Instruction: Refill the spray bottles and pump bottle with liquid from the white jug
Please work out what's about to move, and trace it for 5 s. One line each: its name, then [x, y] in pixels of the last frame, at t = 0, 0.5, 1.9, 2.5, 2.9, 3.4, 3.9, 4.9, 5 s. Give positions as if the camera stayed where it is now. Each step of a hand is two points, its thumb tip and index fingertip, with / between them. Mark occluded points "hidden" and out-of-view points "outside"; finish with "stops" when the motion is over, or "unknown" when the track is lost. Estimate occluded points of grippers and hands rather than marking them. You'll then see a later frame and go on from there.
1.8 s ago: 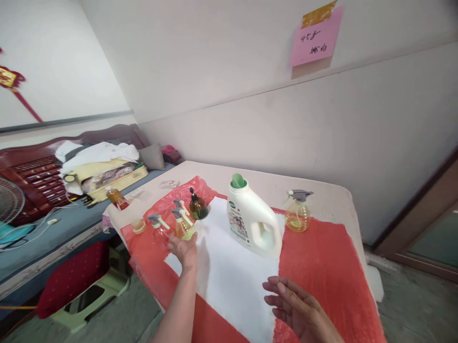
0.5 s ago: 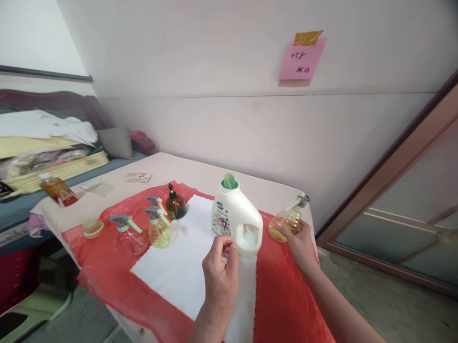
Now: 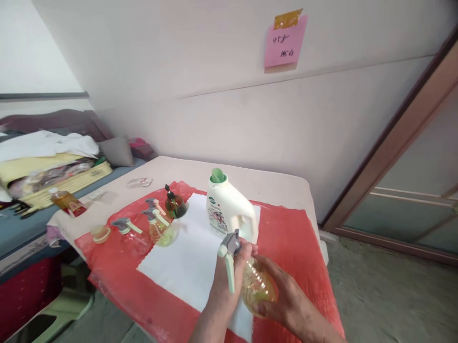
clear yellow ribbed spray bottle: [258, 284] [248, 267] [242, 267] [262, 241] [245, 181] [225, 155] [221, 151] [265, 257] [258, 258]
grey and pale green trigger spray head with tube: [230, 248] [202, 238] [192, 236] [154, 244] [155, 241] [146, 241] [136, 244] [170, 238] [176, 240]
left hand: [249, 243]/[250, 241] [214, 229]/[216, 237] [202, 225]/[206, 233] [170, 227]/[176, 232] [177, 226]/[182, 231] [174, 226]/[178, 230] [168, 226]/[173, 231] [183, 225]/[189, 230] [189, 226]/[197, 232]
right hand: [257, 299]/[251, 253] [254, 287]/[252, 257] [261, 281]/[255, 257] [285, 247]/[273, 228] [257, 184]/[263, 166] [221, 151]/[230, 126] [215, 144]/[226, 124] [286, 256]/[279, 243] [277, 261]/[271, 248]

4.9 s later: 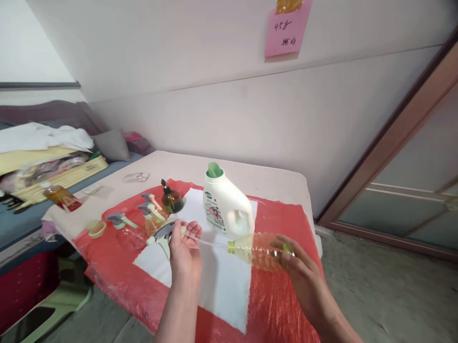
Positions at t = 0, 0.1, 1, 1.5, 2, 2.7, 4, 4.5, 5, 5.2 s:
clear yellow ribbed spray bottle: [260, 252] [252, 253] [239, 264] [241, 265] [235, 265] [231, 263] [182, 239] [182, 237] [182, 236] [180, 234]
grey and pale green trigger spray head with tube: [164, 233] [170, 235] [192, 236] [195, 234] [192, 234] [188, 233] [176, 217] [175, 217] [175, 216] [173, 213]
left hand: [179, 220]/[185, 225] [185, 221]/[193, 227] [209, 227]/[213, 235] [208, 227]/[214, 236] [204, 227]/[211, 235] [200, 225]/[205, 234] [182, 225]/[174, 223] unknown
right hand: [282, 250]/[276, 237] [273, 255]/[267, 242] [263, 255]/[242, 264] [258, 254]/[242, 264] [248, 268]/[245, 255] [245, 277]/[243, 254] [253, 255]/[246, 264] [251, 259]/[245, 265] stops

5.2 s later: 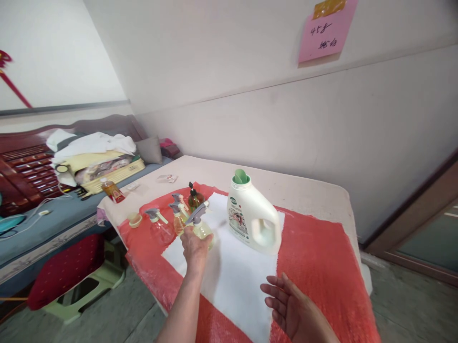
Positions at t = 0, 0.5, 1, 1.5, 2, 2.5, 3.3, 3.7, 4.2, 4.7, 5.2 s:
left hand: [210, 234]/[194, 227] [208, 229]/[187, 229] [249, 247]/[250, 258] [293, 286]/[283, 270] [289, 282]/[284, 293] [287, 281]/[283, 292] [284, 284]/[282, 289] [282, 281]/[280, 284] [283, 277]/[279, 282] [281, 275]/[277, 280] [283, 271]/[278, 283]
right hand: [276, 273]/[270, 279] [277, 272]/[271, 279] [278, 270]/[269, 276] [281, 284]/[267, 276] [269, 281]/[271, 308] [266, 283]/[270, 309] [264, 282]/[266, 307] [266, 282]/[269, 310] [267, 278]/[271, 307] [264, 279]/[268, 305] [267, 279]/[268, 300]

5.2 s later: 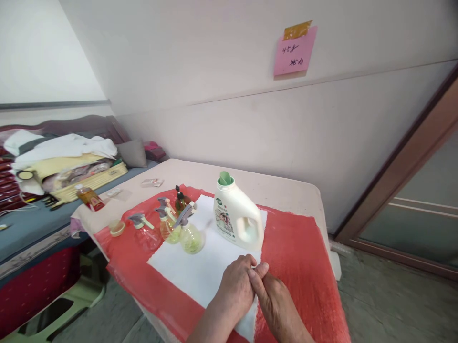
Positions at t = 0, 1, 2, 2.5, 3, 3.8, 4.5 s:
left hand: [265, 263]/[261, 275] [264, 265]/[261, 276] [261, 264]/[258, 273] [235, 239]/[238, 264] [226, 235]/[235, 267] [226, 234]/[232, 265] [190, 225]/[177, 229]
right hand: [251, 271]/[252, 292] [250, 271]/[252, 291] [248, 271]/[255, 294] [262, 262]/[258, 284] [282, 247]/[286, 283] [277, 250]/[277, 286] [272, 250]/[271, 284]

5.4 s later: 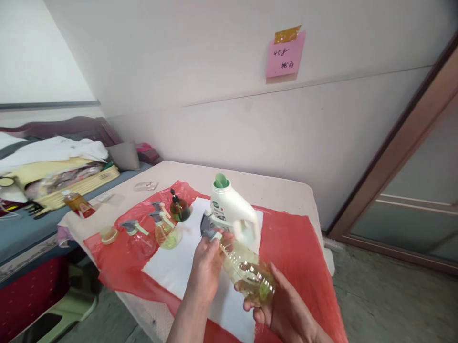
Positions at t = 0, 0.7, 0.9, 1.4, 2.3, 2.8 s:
clear yellow ribbed spray bottle: [248, 272] [231, 281] [234, 276] [235, 299] [217, 264] [215, 264]
grey and pale green trigger spray head with tube: [210, 227] [200, 231] [200, 231] [199, 234] [135, 239] [127, 239]
left hand: [218, 237]/[223, 234] [210, 233]/[212, 242] [209, 233]/[214, 242] [208, 234]/[211, 240] [149, 232]/[154, 233] [143, 232]/[149, 235]
right hand: [264, 261]/[242, 265] [248, 278]/[236, 267] [237, 302]/[244, 259] [242, 321]/[233, 271] [217, 274]/[224, 247] [231, 251]/[244, 235]

